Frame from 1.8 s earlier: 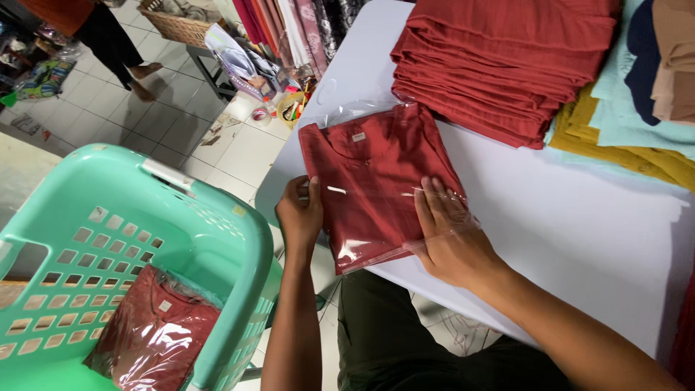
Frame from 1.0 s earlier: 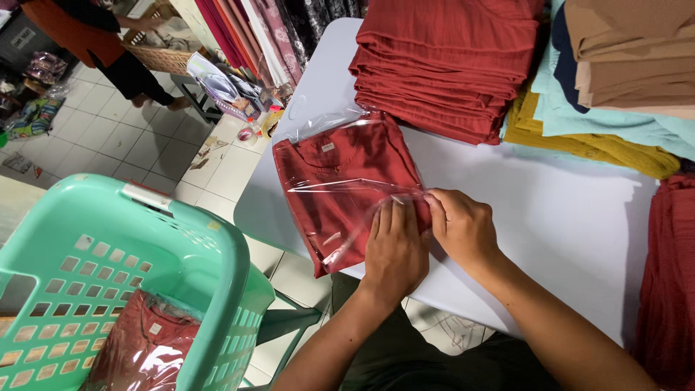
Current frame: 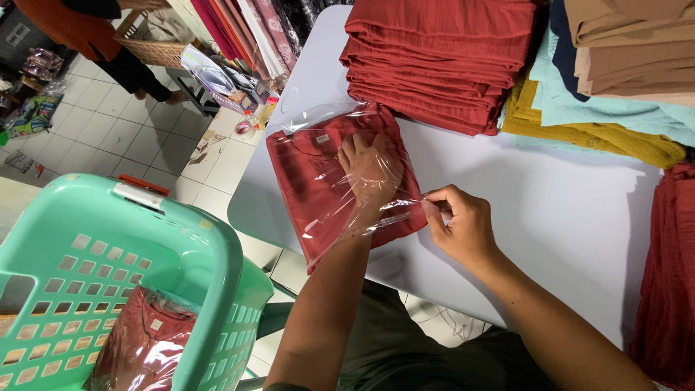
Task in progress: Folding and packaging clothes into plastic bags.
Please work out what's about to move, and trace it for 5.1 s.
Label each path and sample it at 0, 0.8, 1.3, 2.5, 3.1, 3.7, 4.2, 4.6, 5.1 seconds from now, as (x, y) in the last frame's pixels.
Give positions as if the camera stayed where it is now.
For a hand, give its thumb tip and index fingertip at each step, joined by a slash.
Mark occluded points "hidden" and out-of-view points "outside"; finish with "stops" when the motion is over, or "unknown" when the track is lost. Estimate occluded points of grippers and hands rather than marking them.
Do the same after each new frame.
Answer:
folded red shirt in clear plastic bag: (343, 182) (314, 200) (304, 193) (301, 165) (316, 165) (313, 156) (323, 168) (310, 165) (308, 163)
left hand: (392, 153)/(384, 152) (362, 161)/(341, 135) (356, 159)/(339, 135) (339, 183)/(337, 154) (316, 247)/(290, 225) (287, 222)/(288, 200) (314, 244)/(307, 231) (303, 237)/(298, 232) (304, 239)/(308, 233)
right hand: (427, 202)/(430, 199) (388, 189)/(384, 188) (387, 194)/(382, 190) (383, 191)/(375, 182) (393, 201)/(379, 169) (377, 187)/(373, 167) (404, 182)/(399, 169) (394, 185)/(389, 164) (341, 234)/(333, 222)

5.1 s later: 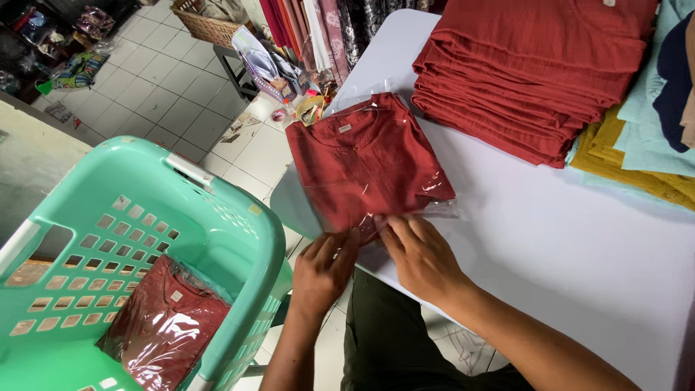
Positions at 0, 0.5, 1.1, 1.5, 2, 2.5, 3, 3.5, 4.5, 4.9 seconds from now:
folded red shirt in clear plastic bag: (369, 165) (374, 174) (379, 180) (386, 177) (392, 185) (392, 181) (389, 178) (381, 173) (384, 173) (377, 174)
left hand: (354, 241)/(359, 236) (391, 253)/(390, 250) (318, 203)/(312, 202) (327, 181)/(325, 189) (327, 188)/(336, 196) (323, 191)/(333, 203) (318, 191)/(332, 205) (315, 187)/(321, 191) (321, 182)/(321, 181) (336, 213)/(333, 223)
right hand: (390, 242)/(382, 228) (352, 155)/(371, 117) (355, 137)/(388, 118) (356, 149)/(386, 97) (356, 152)/(396, 103) (362, 149)/(396, 106) (323, 180)/(306, 153) (326, 180)/(321, 140) (385, 215)/(418, 160) (379, 225)/(343, 198)

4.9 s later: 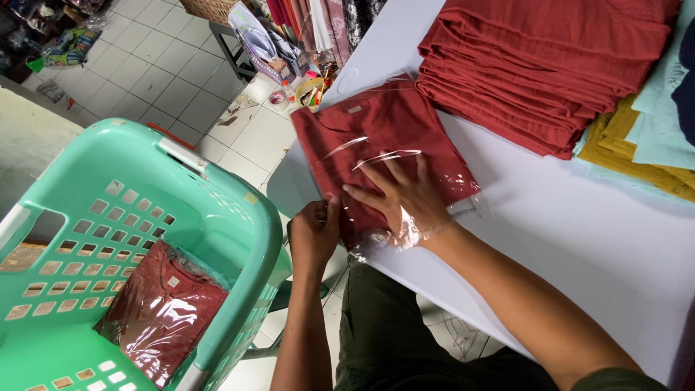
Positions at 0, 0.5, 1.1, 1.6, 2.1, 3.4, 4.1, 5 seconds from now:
folded red shirt in clear plastic bag: (380, 161) (381, 163) (386, 158) (405, 171) (409, 197) (391, 176) (374, 149) (377, 155)
left hand: (338, 200)/(334, 210) (332, 211)/(334, 220) (314, 230)/(325, 233) (329, 169)/(350, 179) (356, 194)/(342, 199) (363, 253)/(363, 231) (356, 224)/(359, 217) (349, 239)/(354, 235)
right hand: (382, 214)/(345, 185) (469, 250)/(482, 255) (326, 164)/(334, 166) (470, 120)/(460, 122) (460, 178)/(469, 160) (458, 228)/(456, 200) (468, 173)/(465, 177) (399, 239)/(404, 194)

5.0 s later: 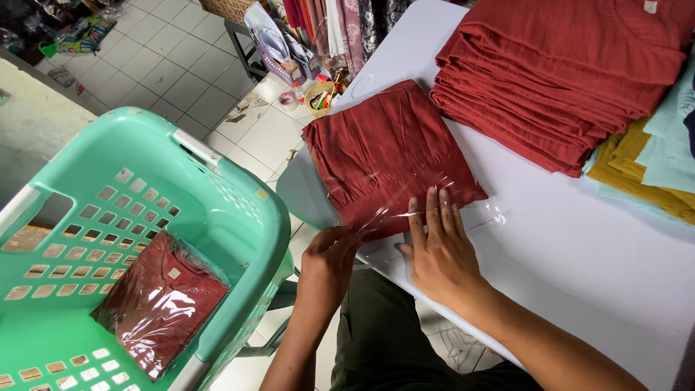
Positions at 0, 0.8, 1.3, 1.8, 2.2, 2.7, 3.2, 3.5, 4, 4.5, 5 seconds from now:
folded red shirt in clear plastic bag: (389, 160) (388, 165) (376, 166) (413, 177) (395, 170) (396, 162) (396, 165) (396, 167) (388, 154) (385, 148) (390, 158)
left hand: (356, 241)/(362, 237) (338, 229)/(338, 232) (356, 230)/(357, 239) (376, 242)/(373, 243) (349, 233)/(348, 231) (369, 250)/(350, 234) (372, 255)/(343, 214) (373, 248)/(354, 214) (355, 224)/(364, 209) (362, 215)/(370, 211) (363, 248)/(371, 234)
right hand: (405, 245)/(413, 200) (346, 189)/(335, 152) (331, 180)/(316, 148) (357, 188)/(344, 154) (347, 184)/(339, 154) (409, 195)/(425, 145) (466, 221)/(473, 187) (470, 212)/(463, 191) (456, 200)/(450, 198) (454, 184)/(457, 199) (466, 198)/(468, 210)

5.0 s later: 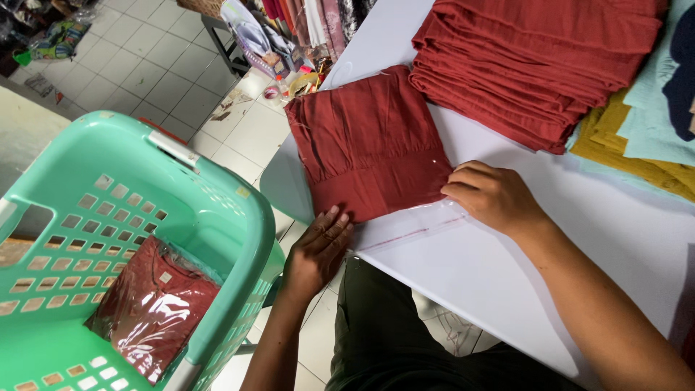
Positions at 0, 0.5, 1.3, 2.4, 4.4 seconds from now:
left hand: (349, 240)/(355, 226) (324, 244)/(330, 256) (324, 250)/(330, 251) (319, 254)/(320, 245) (310, 243)/(322, 237)
right hand: (449, 183)/(452, 195) (375, 228)/(368, 223) (333, 264)/(338, 265) (448, 222)/(448, 223) outside

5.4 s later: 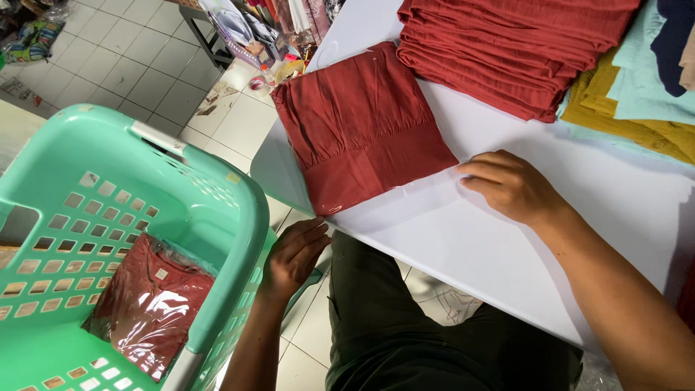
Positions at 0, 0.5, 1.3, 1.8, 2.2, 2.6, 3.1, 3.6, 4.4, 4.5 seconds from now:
folded red shirt in clear plastic bag: (363, 128) (364, 132) (367, 134) (368, 134) (369, 127) (377, 150) (374, 166) (372, 166) (378, 142) (357, 137)
left hand: (330, 239)/(329, 241) (315, 220)/(316, 220) (329, 201)/(327, 206) (330, 207)/(336, 206) (382, 192)/(379, 190) (363, 219)/(350, 225) (346, 132)/(324, 109) (349, 131)/(326, 112) (309, 213)/(311, 201) (317, 199)/(327, 195)
right hand: (466, 177)/(467, 187) (468, 163)/(471, 161) (463, 151)/(466, 155) (461, 145)/(468, 133) (423, 173)/(408, 175) (460, 169)/(482, 174) (380, 123)/(379, 84) (377, 123)/(375, 89) (386, 181)/(379, 174) (395, 149)/(396, 155)

